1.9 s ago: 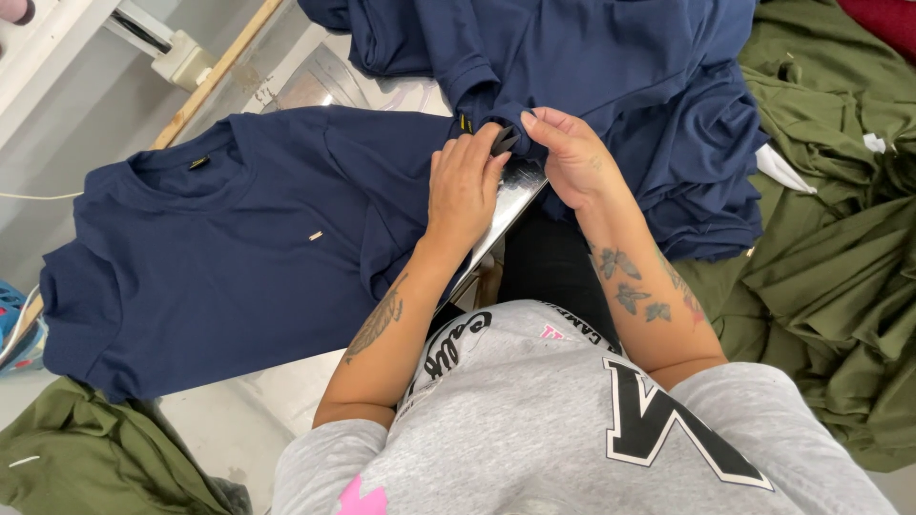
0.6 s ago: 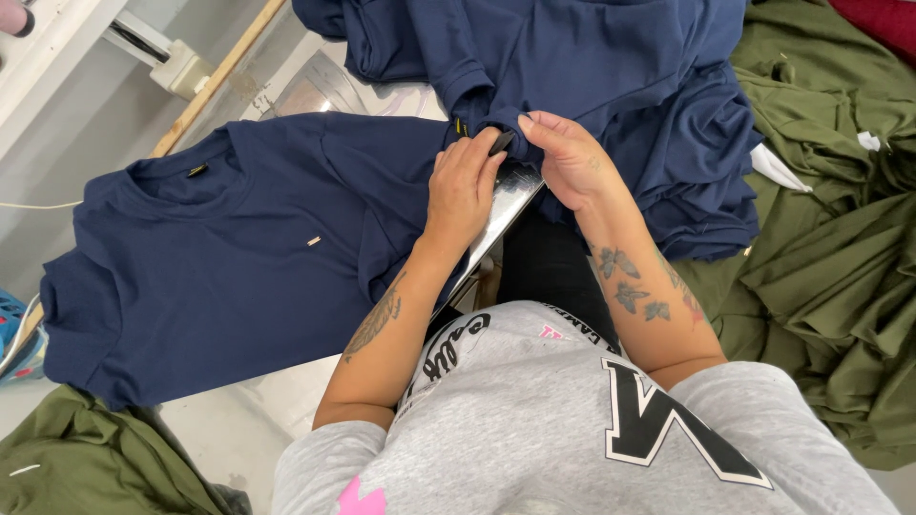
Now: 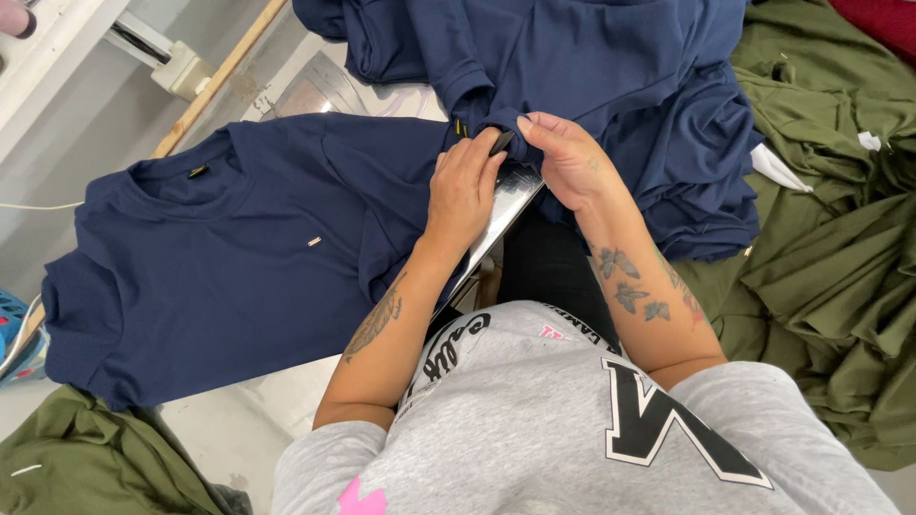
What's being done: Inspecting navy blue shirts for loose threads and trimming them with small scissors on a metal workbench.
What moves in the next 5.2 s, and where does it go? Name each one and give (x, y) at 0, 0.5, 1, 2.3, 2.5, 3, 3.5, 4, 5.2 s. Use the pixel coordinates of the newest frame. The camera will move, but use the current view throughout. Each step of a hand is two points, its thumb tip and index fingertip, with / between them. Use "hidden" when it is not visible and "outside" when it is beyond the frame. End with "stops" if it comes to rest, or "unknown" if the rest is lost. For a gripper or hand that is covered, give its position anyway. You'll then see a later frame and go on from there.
small thread snips with pink handle: (501, 142) (500, 143) (502, 143) (480, 154) (484, 159) (478, 160) stops

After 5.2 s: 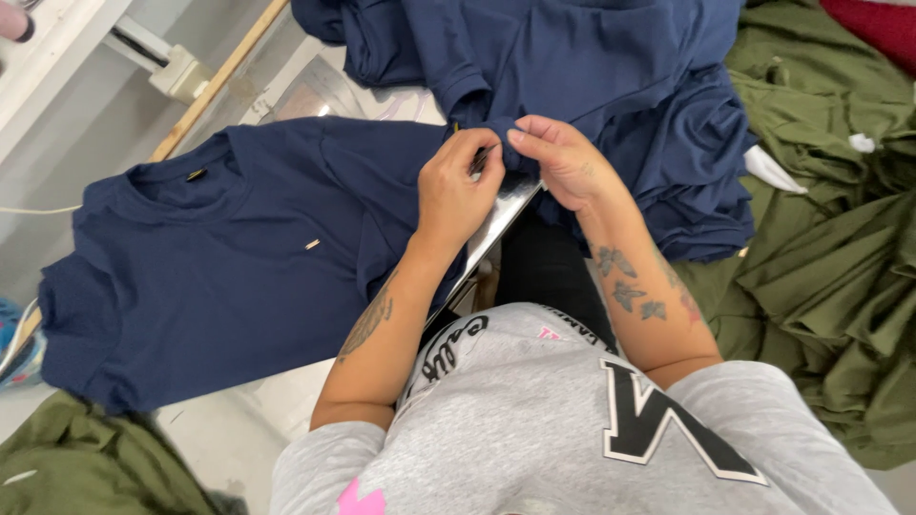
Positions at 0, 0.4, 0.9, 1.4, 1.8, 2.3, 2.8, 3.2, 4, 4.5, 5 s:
small thread snips with pink handle: (479, 160) (487, 158) (482, 156) (480, 155) (482, 158) (483, 140) (471, 113) (471, 78) (427, 107) (400, 135) (399, 143)
navy blue T-shirt: (570, 64) outside outside outside outside outside (569, 39) (579, 36) (581, 27) (544, 32) (544, 40)
left hand: (499, 149)/(501, 144) (505, 141)/(509, 138) (504, 140)/(504, 141) (502, 142)/(503, 141) (501, 144)/(502, 145) (498, 143)/(501, 104) (483, 115)/(486, 98) (487, 82)/(479, 57) (468, 115)/(466, 98) (428, 107)/(429, 112) (429, 116)/(431, 118)
right hand: (513, 134)/(517, 135) (516, 130)/(515, 130) (512, 129)/(506, 133) (512, 129)/(508, 137) (511, 130)/(509, 137) (518, 132)/(513, 136) (588, 105)/(569, 102) (599, 101)/(575, 115) (653, 49)/(636, 32) (568, 82)/(560, 71) (546, 89)/(542, 78)

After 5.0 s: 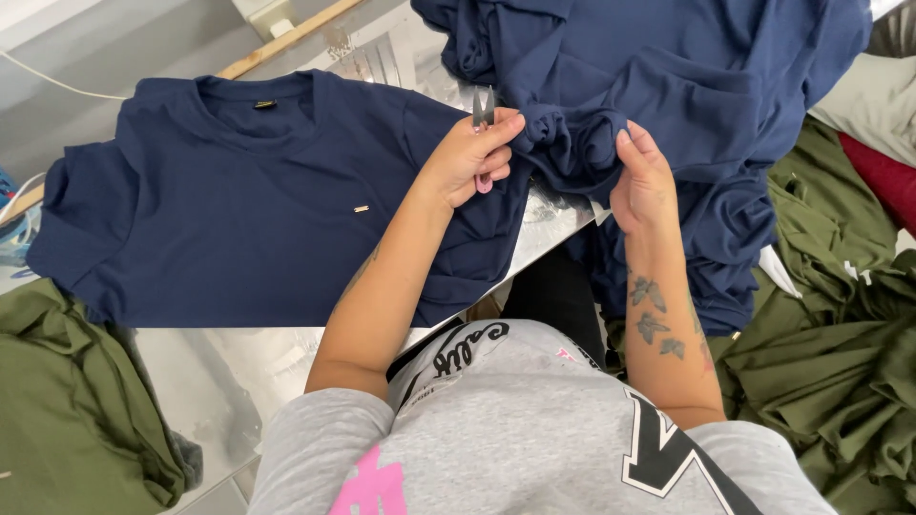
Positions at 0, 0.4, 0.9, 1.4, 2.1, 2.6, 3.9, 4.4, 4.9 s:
small thread snips with pink handle: (484, 137) (506, 141) (529, 153) (517, 131) hidden hidden (438, 41) hidden hidden
navy blue T-shirt: (644, 89) (654, 95) (658, 100) (658, 101) (662, 83) (708, 163) (631, 95) (441, 135) (325, 159)
left hand: (523, 122)/(522, 124) (536, 126)/(528, 139) (564, 136)/(549, 146) (547, 105)/(534, 114) (649, 195)/(697, 172) (567, 133)/(576, 94) (467, 55)/(448, 59) unknown
right hand: (622, 132)/(619, 122) (608, 139)/(611, 129) (617, 132)/(620, 121) (626, 132)/(610, 121) (656, 123)/(658, 105) (725, 29)/(693, 54) (778, 162)/(772, 125) unknown

